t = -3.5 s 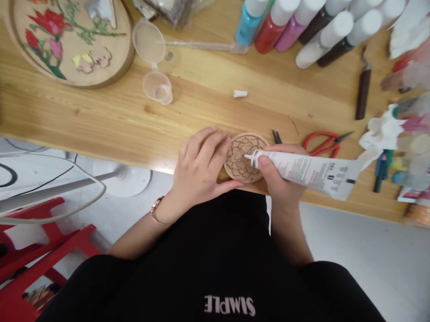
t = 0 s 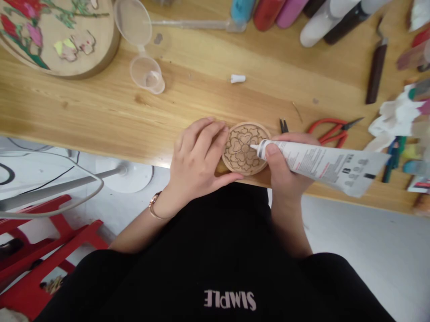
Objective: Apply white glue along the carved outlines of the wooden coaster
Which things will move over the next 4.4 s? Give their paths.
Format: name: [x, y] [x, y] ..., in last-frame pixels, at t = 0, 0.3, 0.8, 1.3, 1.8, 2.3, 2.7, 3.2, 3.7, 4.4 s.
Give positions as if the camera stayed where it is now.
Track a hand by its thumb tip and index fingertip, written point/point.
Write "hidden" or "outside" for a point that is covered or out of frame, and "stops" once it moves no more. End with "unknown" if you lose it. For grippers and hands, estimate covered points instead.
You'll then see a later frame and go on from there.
white glue tube: [317, 162] [317, 162] [319, 162] [321, 162] [320, 163] [314, 164] [309, 163] [314, 164] [312, 163] [308, 162]
right hand: [268, 145]/[274, 141] [268, 145]/[273, 141] [269, 145]/[273, 142] [269, 146]/[275, 144] [268, 148]/[273, 145] [261, 151]/[267, 147] [258, 150]/[263, 146] [260, 150]/[262, 146] [258, 151]/[264, 146] [257, 150]/[260, 144]

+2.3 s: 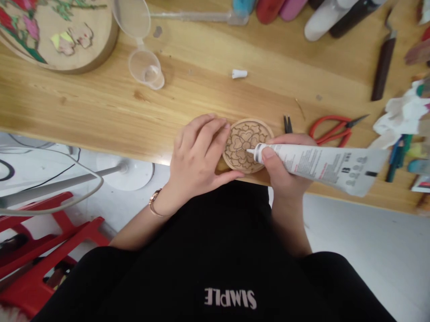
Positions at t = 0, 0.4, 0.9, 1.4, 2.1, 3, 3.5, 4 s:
left hand: [248, 179]/[235, 126] [247, 179]/[236, 126] [247, 179]/[237, 126] [247, 179]/[236, 126] [248, 179]/[235, 126] [248, 179]/[235, 127] [246, 176]/[233, 128] [289, 169]/[321, 122]
right hand: [263, 149]/[269, 145] [259, 147]/[265, 143] [261, 147]/[264, 143] [259, 149]/[265, 143] [258, 147]/[262, 141] [268, 147]/[272, 143] [274, 145]/[275, 143] unknown

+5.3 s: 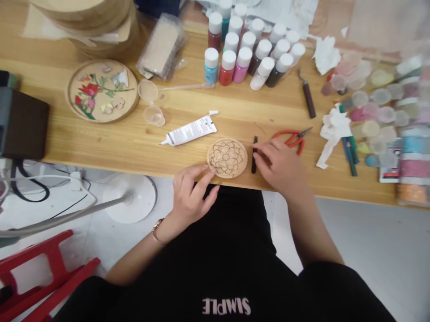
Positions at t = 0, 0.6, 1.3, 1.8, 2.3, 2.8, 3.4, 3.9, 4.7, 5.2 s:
black tweezers: [255, 155] [292, 162] [257, 168] [250, 167] [249, 164] [251, 158] [251, 157] [256, 155] stops
left hand: [214, 184]/[217, 171] [229, 181]/[217, 146] [233, 183]/[216, 140] [233, 184]/[215, 142] [233, 182]/[214, 142] [233, 180]/[216, 141] [233, 180]/[216, 141] [232, 180]/[219, 145] [231, 184]/[225, 155] [230, 184]/[226, 155]
right hand: [255, 155]/[250, 149] [279, 170]/[271, 152] [239, 177]/[240, 163] [234, 170]/[229, 167] [233, 168]/[228, 165] [236, 162]/[232, 159] [235, 161]/[232, 159] [238, 160]/[235, 155] stops

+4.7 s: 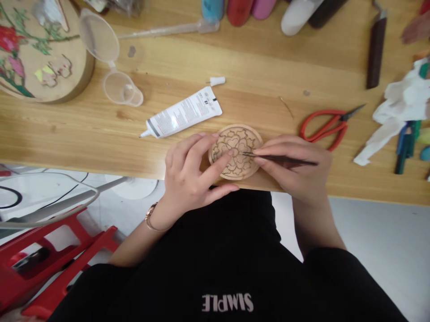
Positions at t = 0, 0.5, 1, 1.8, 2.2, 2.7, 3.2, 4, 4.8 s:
black tweezers: [280, 158] [279, 159] [279, 159] [279, 159] [278, 159] [281, 158] [311, 148] [303, 125] [310, 108]
right hand: [254, 160]/[253, 155] [254, 158]/[251, 155] [253, 160]/[252, 155] [254, 160]/[252, 156] [253, 160]/[251, 156] [255, 160]/[254, 155] [317, 146]/[282, 123] [303, 121]/[284, 111] [317, 121]/[291, 111]

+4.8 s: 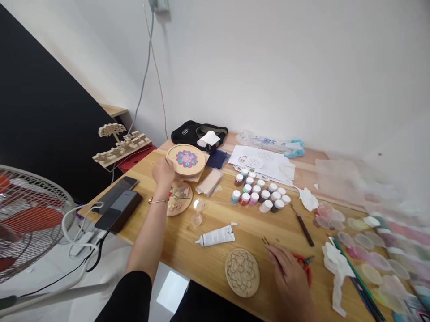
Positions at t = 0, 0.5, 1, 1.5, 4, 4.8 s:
black tweezers: [271, 250] hidden hidden hidden hidden [277, 241]
round wooden tray with pink and blue flower: [186, 159] [266, 208] [290, 236] [294, 248] [300, 255] [228, 207]
left hand: [176, 158]/[169, 157] [223, 181]/[230, 176] [234, 200]/[243, 193] [229, 208]/[234, 199] [257, 221]/[253, 219] [210, 211]/[206, 206]
right hand: [274, 256]/[265, 249] [310, 248]/[291, 250] [328, 281]/[321, 283] [340, 299]/[332, 299] [363, 292]/[338, 289] [278, 246]/[271, 231]

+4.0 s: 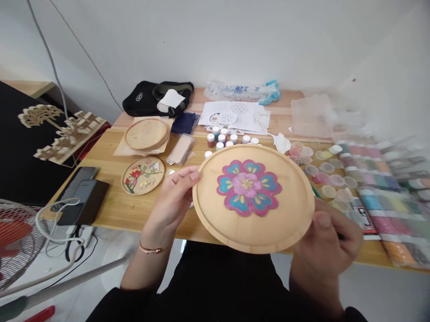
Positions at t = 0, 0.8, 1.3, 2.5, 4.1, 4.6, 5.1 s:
black tweezers: hidden [251, 188] [251, 191] [309, 218] [261, 203] stops
round wooden tray with pink and blue flower: [251, 194] [195, 169] [215, 182] [249, 195] [136, 128] [139, 130] [143, 132]
left hand: [206, 173]/[210, 173] [174, 178]/[172, 174] [194, 182]/[194, 181] [219, 191]/[218, 180] [113, 127]/[117, 126] unknown
right hand: [310, 209]/[289, 213] [252, 191]/[246, 181] [250, 192]/[250, 193] [295, 209]/[292, 197] [253, 201]/[253, 196] [251, 201]/[251, 195] [254, 203]/[256, 197]

